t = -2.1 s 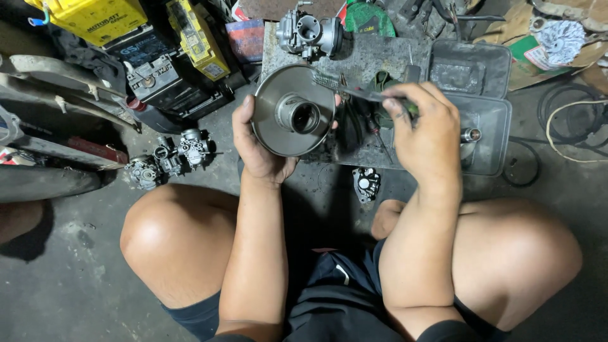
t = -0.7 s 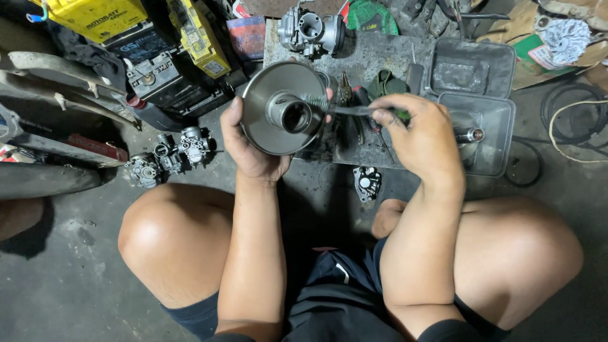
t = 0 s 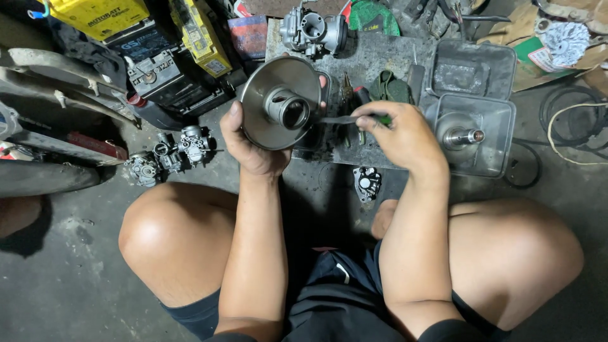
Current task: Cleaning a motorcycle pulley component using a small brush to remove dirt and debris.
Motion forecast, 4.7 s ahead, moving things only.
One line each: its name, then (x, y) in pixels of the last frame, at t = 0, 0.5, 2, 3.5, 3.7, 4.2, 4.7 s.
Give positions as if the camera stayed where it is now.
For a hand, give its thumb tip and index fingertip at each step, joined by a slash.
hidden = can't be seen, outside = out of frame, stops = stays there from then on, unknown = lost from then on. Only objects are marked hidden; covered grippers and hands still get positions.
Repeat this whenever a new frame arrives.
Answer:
round metal pulley half with hub: (280, 104) (278, 103) (285, 103) (266, 99) (266, 97) (262, 99) (278, 99)
small wire brush with green handle: (342, 120) (346, 113) (344, 125) (322, 135) (318, 139) (331, 129) (331, 113)
left hand: (225, 95)/(270, 81) (225, 112)/(263, 91) (233, 115)/(273, 95) (226, 104)/(255, 72) (231, 113)/(252, 58) (234, 108)/(240, 68) (256, 89)/(247, 63)
right hand: (365, 119)/(356, 117) (363, 116)/(357, 114) (361, 124)/(353, 123) (342, 135)/(334, 137) (338, 143)/(329, 151) (345, 136)/(341, 138) (347, 125)/(345, 122)

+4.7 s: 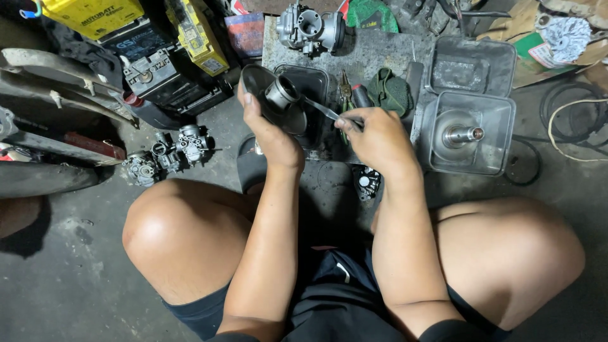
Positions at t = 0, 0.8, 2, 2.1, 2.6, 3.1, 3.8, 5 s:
round metal pulley half with hub: (274, 99) (280, 98) (278, 95) (277, 97) (271, 96) (272, 97) (280, 94) (316, 104)
small wire brush with green handle: (328, 112) (329, 115) (342, 114) (340, 117) (329, 104) (336, 112) (341, 110) (364, 114)
left hand: (251, 89)/(241, 63) (250, 88)/(252, 65) (230, 81)/(268, 67) (230, 83)/(266, 69) (219, 93)/(258, 70) (218, 91)/(258, 69) (274, 95)/(269, 57) (307, 129)/(320, 73)
right hand: (344, 124)/(342, 121) (349, 130)/(345, 127) (364, 130)/(357, 127) (362, 135)/(355, 134) (352, 118)/(340, 119) (358, 115)/(351, 111) (364, 126)/(361, 112) (389, 132)/(382, 129)

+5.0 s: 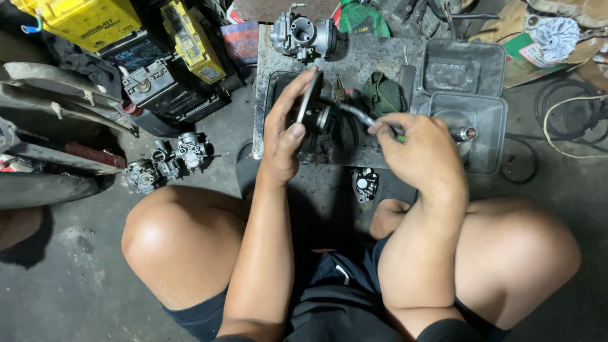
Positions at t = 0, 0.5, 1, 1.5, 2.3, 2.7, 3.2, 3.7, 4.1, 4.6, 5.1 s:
round metal pulley half with hub: (311, 106) (319, 111) (341, 113) (322, 110) (294, 99) (279, 100) (289, 101) (287, 102) (278, 102) stops
small wire brush with green handle: (359, 115) (358, 85) (359, 79) (337, 78) (338, 116) (331, 125) (353, 100) (358, 102) (352, 112) (354, 111) (341, 122)
left hand: (303, 131)/(314, 76) (326, 140)/(305, 64) (355, 173)/(334, 74) (315, 116)/(316, 75) (287, 95)/(281, 63) (263, 91)/(267, 59) (263, 92)/(283, 70) (248, 91)/(285, 77) (232, 91)/(272, 65) (245, 94)/(281, 66) (248, 97)/(271, 60)
right hand: (384, 133)/(377, 130) (358, 107)/(345, 97) (337, 145)/(364, 68) (313, 159)/(359, 57) (358, 125)/(347, 113) (351, 130)/(346, 120) (367, 106)/(368, 97) (379, 109)/(373, 111) (375, 116)/(367, 116) (376, 115)/(368, 113) (365, 132)/(355, 139)

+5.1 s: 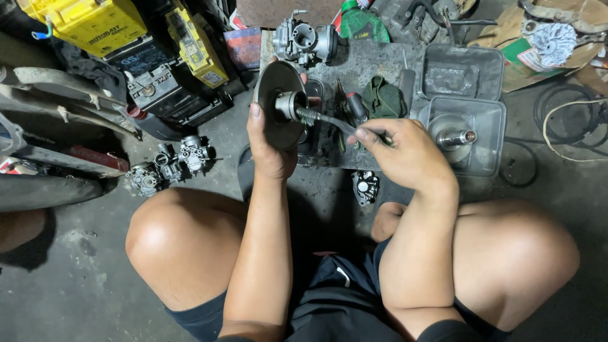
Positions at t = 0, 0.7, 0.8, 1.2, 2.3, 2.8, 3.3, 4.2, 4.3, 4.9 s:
round metal pulley half with hub: (282, 105) (282, 107) (276, 105) (266, 104) (261, 106) (266, 107) (280, 108) (309, 122) (300, 119) (290, 116)
small wire brush with green handle: (342, 125) (344, 108) (349, 117) (328, 143) (333, 131) (328, 121) (331, 111) (346, 112) (352, 109) (350, 118)
left hand: (251, 100)/(274, 66) (242, 104)/(277, 70) (233, 101)/(269, 69) (219, 110)/(253, 68) (219, 110)/(235, 70) (234, 109)/(239, 71) (238, 108)/(259, 74) (244, 96)/(330, 101) (232, 91)/(326, 95) (241, 93)/(301, 97)
right hand: (365, 136)/(355, 142) (363, 119)/(357, 125) (369, 124)/(365, 127) (350, 149)/(341, 153) (353, 142)/(349, 143) (347, 133)/(342, 128) (346, 127)/(345, 125) (360, 118)/(357, 116) (368, 121)/(366, 119) (367, 131)/(366, 128)

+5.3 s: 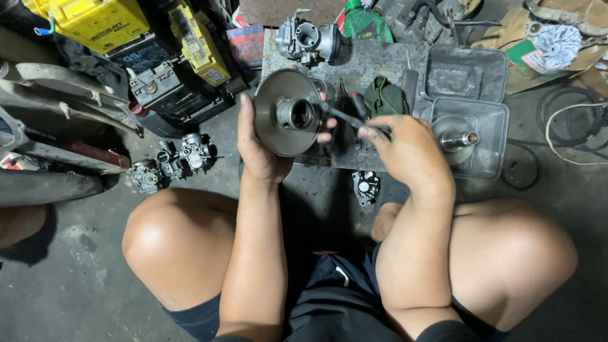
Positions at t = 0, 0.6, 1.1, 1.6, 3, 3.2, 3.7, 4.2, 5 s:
round metal pulley half with hub: (288, 113) (277, 107) (274, 112) (269, 110) (272, 109) (278, 110) (282, 113) (293, 108) (301, 109)
small wire brush with green handle: (351, 121) (346, 131) (339, 147) (334, 125) (329, 127) (326, 109) (332, 118) (354, 83) (332, 107)
left hand: (236, 90)/(297, 85) (244, 106)/(273, 61) (250, 123)/(267, 61) (230, 118)/(258, 63) (233, 117)/(242, 73) (234, 110)/(249, 72) (239, 107)/(261, 70) (246, 99)/(289, 70) (278, 95)/(279, 83)
right hand: (370, 130)/(368, 127) (359, 143)/(365, 136) (356, 158)/(352, 154) (347, 134)/(345, 130) (343, 147)/(344, 141) (342, 127)/(342, 121) (349, 136)/(351, 129) (354, 112)/(355, 111) (329, 128)/(335, 124)

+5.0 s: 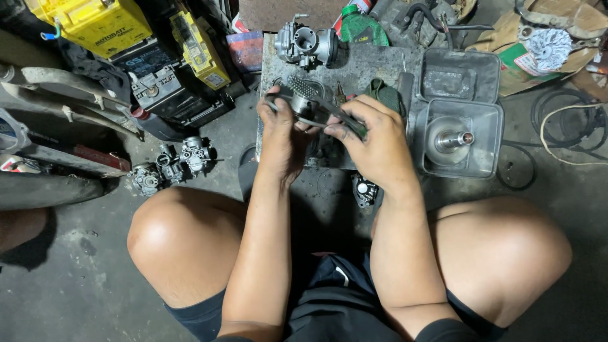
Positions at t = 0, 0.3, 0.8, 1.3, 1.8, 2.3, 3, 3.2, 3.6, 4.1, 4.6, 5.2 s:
round metal pulley half with hub: (298, 109) (322, 115) (329, 125) (275, 90) (258, 89) (249, 91) (270, 94) (271, 93) (272, 92) (259, 89) (248, 90) (246, 92)
small wire brush with green handle: (329, 107) (357, 98) (372, 89) (337, 115) (322, 116) (323, 103) (315, 82) (294, 94) (290, 118) (303, 134) (315, 112) (323, 102)
left hand: (276, 96)/(277, 85) (302, 107)/(294, 92) (300, 119)/(332, 104) (223, 96)/(275, 80) (201, 101)/(263, 81) (188, 105)/(257, 81) (211, 101)/(274, 86) (219, 99)/(274, 85) (218, 98)/(276, 82) (197, 105)/(270, 77) (188, 105)/(256, 68) (189, 106)/(240, 74)
right hand: (326, 128)/(332, 124) (345, 117)/(352, 115) (353, 107)/(364, 97) (349, 125)/(346, 117) (329, 122)/(326, 117) (338, 113)/(330, 110) (330, 101)/(322, 110) (310, 114)/(304, 125) (305, 126)/(303, 128) (322, 137)/(318, 135) (328, 122)/(324, 121) (335, 114)/(332, 112)

